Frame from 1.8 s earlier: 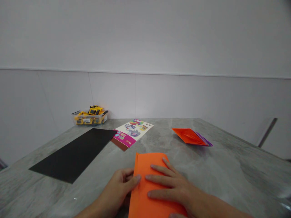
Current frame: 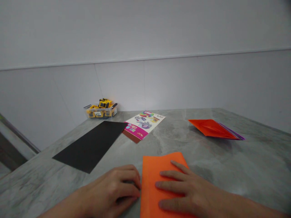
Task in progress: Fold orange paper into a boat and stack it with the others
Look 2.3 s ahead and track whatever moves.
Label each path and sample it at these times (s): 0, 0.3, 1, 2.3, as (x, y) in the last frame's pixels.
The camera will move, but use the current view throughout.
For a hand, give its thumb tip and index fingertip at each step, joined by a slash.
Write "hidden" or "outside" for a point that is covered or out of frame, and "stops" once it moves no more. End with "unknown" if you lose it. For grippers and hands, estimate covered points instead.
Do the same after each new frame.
left hand: (137, 196)/(149, 204) (138, 203)/(153, 214) (141, 203)/(157, 203) (137, 201)/(136, 205)
right hand: outside/(160, 209) outside/(160, 205) (180, 217)/(163, 200) (176, 197)/(160, 185)

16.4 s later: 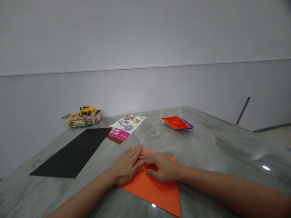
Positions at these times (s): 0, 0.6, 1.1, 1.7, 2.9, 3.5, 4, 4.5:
left hand: (144, 163)/(144, 149) (149, 174)/(143, 150) (158, 190)/(146, 155) (160, 188)/(146, 155) (161, 192)/(167, 172) (160, 191)/(169, 171) (158, 189)/(155, 165) (157, 190)/(155, 166)
right hand: (148, 175)/(137, 167) (168, 217)/(153, 163) (156, 179)/(155, 154) (146, 140)/(142, 135) (119, 147)/(119, 136) (104, 148)/(105, 135) (127, 139)/(125, 131) (148, 143)/(146, 134)

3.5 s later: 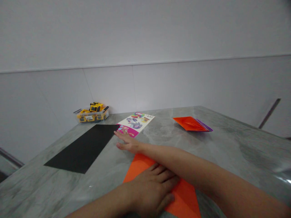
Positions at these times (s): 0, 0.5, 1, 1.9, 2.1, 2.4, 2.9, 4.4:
orange paper sheet: (161, 182) (162, 180) (161, 180) (160, 177) (155, 172) (149, 172) (151, 165) (157, 157)
left hand: (177, 202)/(186, 178) (173, 199)/(167, 169) (172, 199)/(168, 170) (160, 179)/(164, 169) (146, 159)/(153, 156) (149, 157)/(156, 157) (159, 160)/(160, 166) (172, 187)/(160, 190)
right hand: (113, 146)/(114, 132) (137, 138)/(134, 129) (159, 143)/(157, 134) (181, 165)/(171, 158) (187, 188)/(176, 179) (186, 209)/(176, 197) (174, 182)/(169, 185) (161, 183)/(165, 187)

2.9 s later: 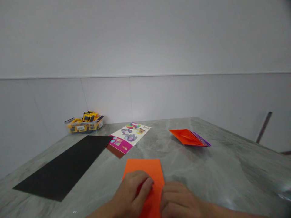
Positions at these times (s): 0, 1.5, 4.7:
orange paper sheet: (143, 190) (150, 179) (139, 179)
left hand: (152, 183)/(154, 190) outside (123, 209)/outside
right hand: (168, 216)/outside (154, 216)/outside unknown

